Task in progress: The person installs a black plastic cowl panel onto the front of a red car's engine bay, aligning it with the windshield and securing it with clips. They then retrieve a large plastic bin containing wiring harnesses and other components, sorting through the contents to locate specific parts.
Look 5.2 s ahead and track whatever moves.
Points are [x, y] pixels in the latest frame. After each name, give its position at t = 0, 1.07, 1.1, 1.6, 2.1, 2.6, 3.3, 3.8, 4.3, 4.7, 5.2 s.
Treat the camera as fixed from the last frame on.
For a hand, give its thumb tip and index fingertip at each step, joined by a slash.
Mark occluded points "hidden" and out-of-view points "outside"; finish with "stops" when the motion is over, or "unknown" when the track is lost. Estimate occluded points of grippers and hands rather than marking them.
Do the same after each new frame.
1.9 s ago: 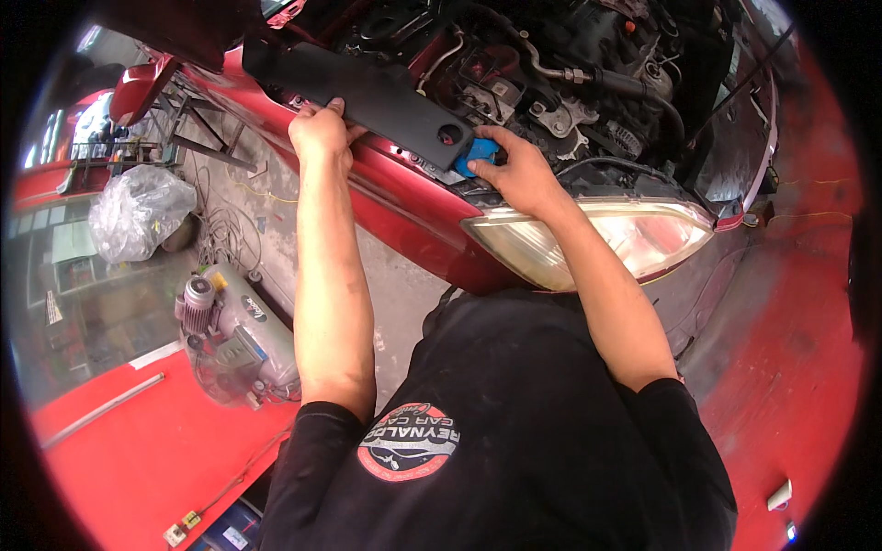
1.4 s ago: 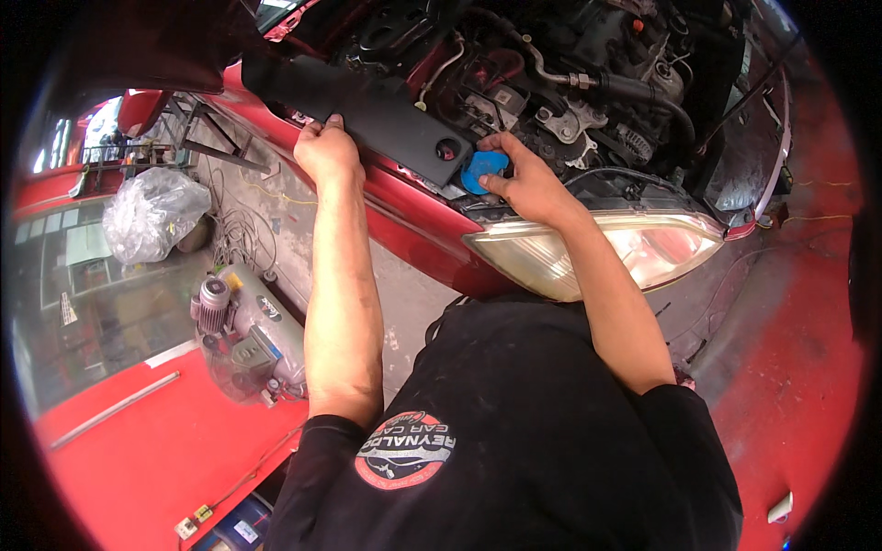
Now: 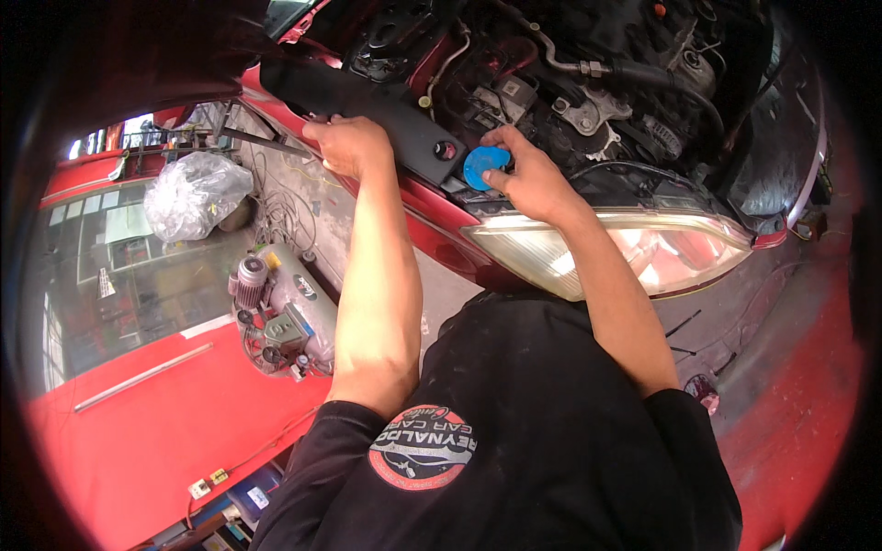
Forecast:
long black plastic cowl panel: [367, 110] [365, 107] [363, 107] [385, 105] [386, 104] [389, 104] [304, 249] [311, 318] [333, 306] [376, 208] [307, 255]
left hand: [339, 118]/[323, 122] [351, 120]/[328, 127] [351, 119]/[328, 127] [292, 85]/[272, 84] [290, 91]/[272, 92] [299, 87]/[299, 89] [278, 167]/[289, 162] [282, 233]/[293, 226] [286, 227]/[296, 224] [308, 149]/[320, 144] [295, 174]/[306, 166]
right hand: [489, 176]/[488, 142] [463, 162]/[481, 148] [463, 161]/[481, 148] [490, 155]/[503, 150] [496, 157]/[498, 151] [489, 164]/[486, 142] [476, 155]/[474, 149] [477, 159]/[478, 175] [502, 166]/[477, 173] [531, 168]/[519, 158] [601, 214]/[601, 193]

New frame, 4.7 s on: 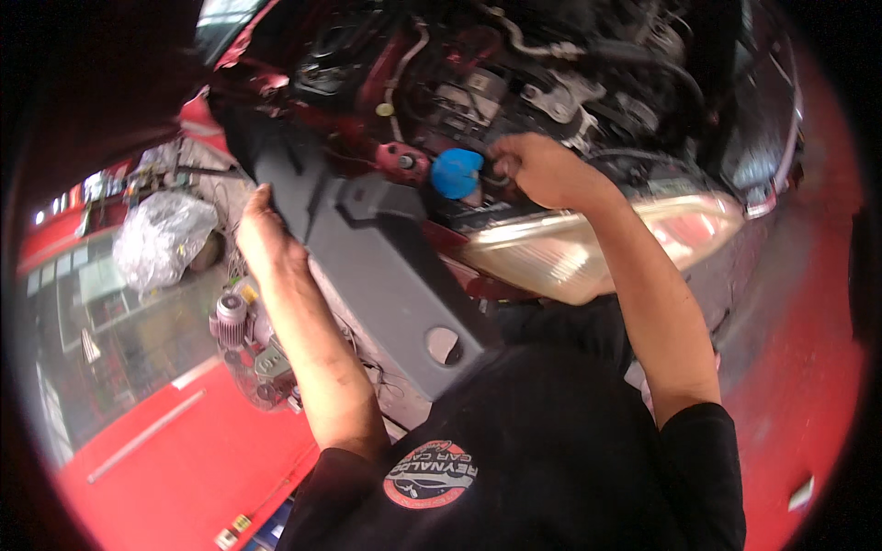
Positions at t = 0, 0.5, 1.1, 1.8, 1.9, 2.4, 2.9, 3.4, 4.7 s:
long black plastic cowl panel: [345, 237] [280, 304] [295, 288] [361, 207] [349, 206] [317, 141] [340, 121] [313, 131] [310, 136]
left hand: [262, 185]/[273, 177] [251, 216]/[262, 205] [261, 193]/[264, 190] [285, 159]/[301, 136] [276, 159]/[292, 139] [263, 134]/[270, 121] [256, 127]/[262, 123] [246, 123]/[252, 129] [392, 194]/[392, 143]
right hand: [507, 169]/[492, 159] [592, 210]/[590, 188] [585, 197]/[585, 182] [501, 186]/[501, 184] [499, 164]/[492, 153] [438, 176]/[446, 151] [435, 179]/[452, 157] [376, 162]/[397, 106] [411, 195]/[419, 140]

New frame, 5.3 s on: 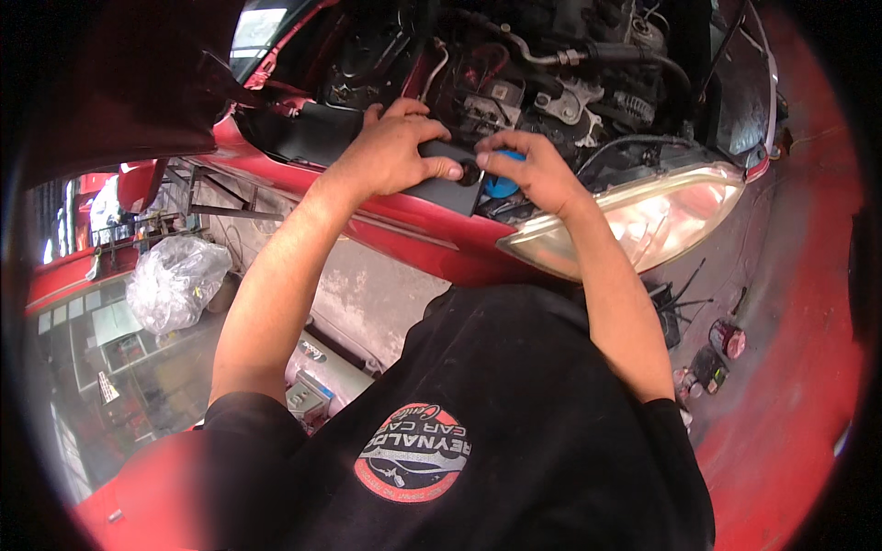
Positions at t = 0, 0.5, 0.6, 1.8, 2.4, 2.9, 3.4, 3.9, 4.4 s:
long black plastic cowl panel: [356, 142] [366, 146] [368, 142] [370, 140] [368, 146] [371, 135] [375, 132] [374, 133] [365, 149]
left hand: [449, 178]/[439, 138] [455, 160]/[443, 127] [457, 152]/[444, 121] [458, 153]/[456, 126] [451, 170]/[448, 143] [463, 157]/[468, 128] [455, 149]/[459, 125] [442, 184]/[453, 148] [351, 133]/[334, 104]
right hand: [480, 163]/[480, 154] [478, 146]/[487, 153] [477, 137]/[487, 150] [489, 142]/[489, 138] [492, 145]/[489, 143] [502, 144]/[496, 137] [494, 152]/[486, 134] [487, 171]/[476, 154] [476, 192]/[475, 153]

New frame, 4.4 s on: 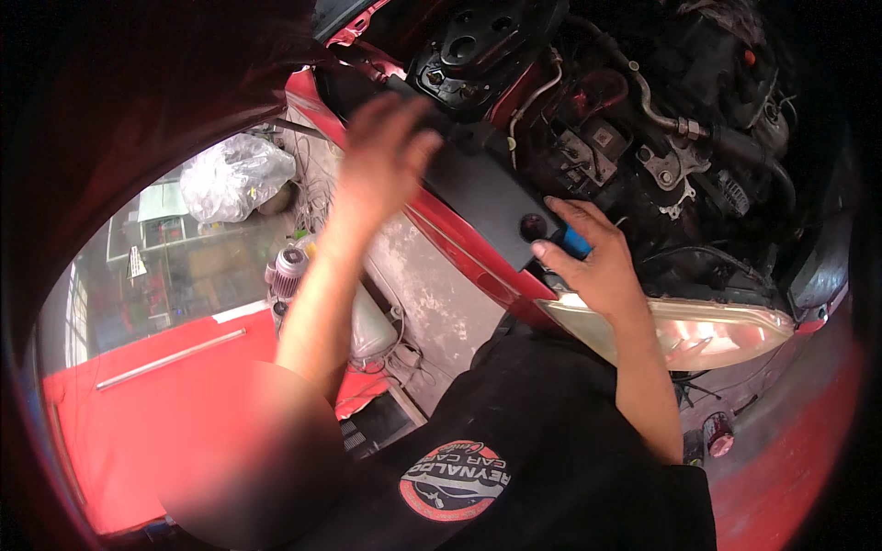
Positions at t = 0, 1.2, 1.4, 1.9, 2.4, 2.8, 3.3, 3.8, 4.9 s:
long black plastic cowl panel: [441, 163] [459, 179] [458, 173] [467, 151] [458, 156] [453, 156] [455, 162] [450, 155] [439, 154]
left hand: [431, 138]/[420, 100] [485, 149]/[509, 110] [495, 180]/[510, 131] [489, 146]/[485, 93] [478, 158]/[469, 115] [479, 160]/[467, 121] [477, 164]/[470, 124] [548, 223]/[562, 202] [459, 111]/[445, 79]
right hand: [537, 249]/[554, 201] [548, 241]/[553, 198] [556, 221]/[560, 205] [560, 208]/[576, 187] [556, 221]/[570, 201] [563, 208]/[564, 207] [567, 221]/[567, 214] [568, 219]/[573, 218] [552, 240]/[570, 212]

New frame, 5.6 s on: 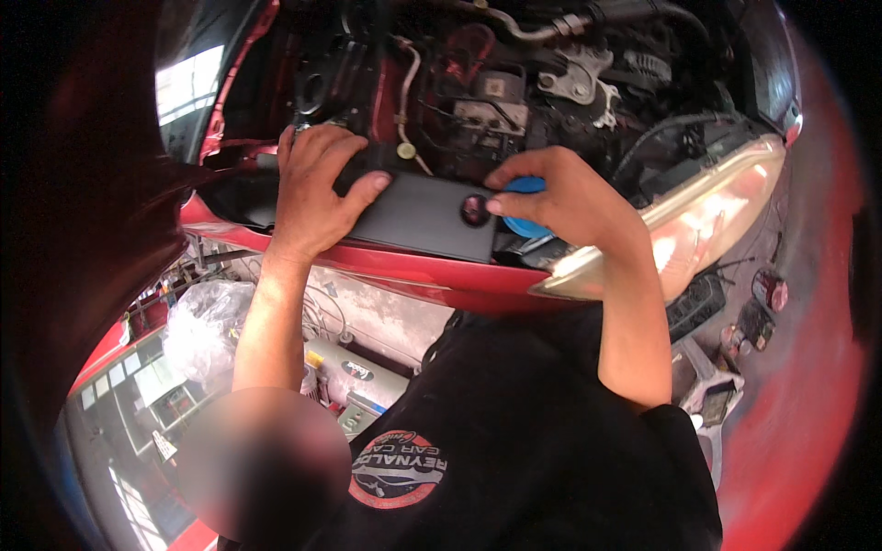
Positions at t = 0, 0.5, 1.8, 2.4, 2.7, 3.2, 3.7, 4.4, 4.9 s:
long black plastic cowl panel: [351, 204] [350, 206] [336, 202] [352, 195] [350, 204] [342, 224] [354, 204] [352, 180] [366, 188]
left hand: [377, 172]/[360, 138] [373, 141]/[350, 148] [240, 192]/[223, 192] [218, 193]/[216, 204] [222, 207]/[217, 218] [213, 208]/[205, 214] [222, 200]/[211, 216] [227, 198]/[230, 200] [231, 201]/[229, 207]
right hand: [498, 211]/[502, 185] [498, 222]/[495, 186] [491, 204]/[495, 183] [478, 198]/[480, 189] [470, 197]/[472, 177] [483, 214]/[478, 193] [479, 196]/[473, 185] [493, 170]/[484, 173] [488, 177]/[481, 170]

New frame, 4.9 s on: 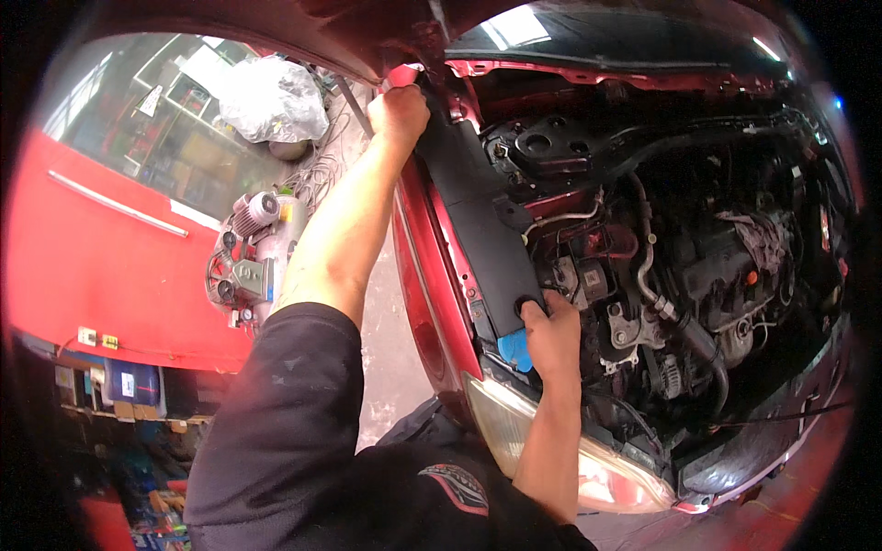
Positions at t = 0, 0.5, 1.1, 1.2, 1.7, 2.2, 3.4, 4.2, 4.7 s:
long black plastic cowl panel: [478, 218] [485, 210] [486, 204] [475, 207] [462, 214] [451, 211] [472, 189] [460, 203] [460, 207]
left hand: [419, 102]/[412, 101] [419, 102]/[397, 100] [413, 115]/[400, 116] [414, 120]/[401, 120] [423, 164]/[420, 163] [424, 169]/[426, 159] [439, 156]/[424, 147] [480, 276]/[508, 233] [474, 291]/[510, 249]
right hand: [529, 307]/[530, 298] [541, 298]/[534, 309] [532, 291]/[532, 289] [531, 275]/[530, 271] [485, 263]/[504, 267] [481, 270]/[517, 250] [525, 262]/[540, 235] [503, 314]/[521, 290] [497, 306]/[513, 310]

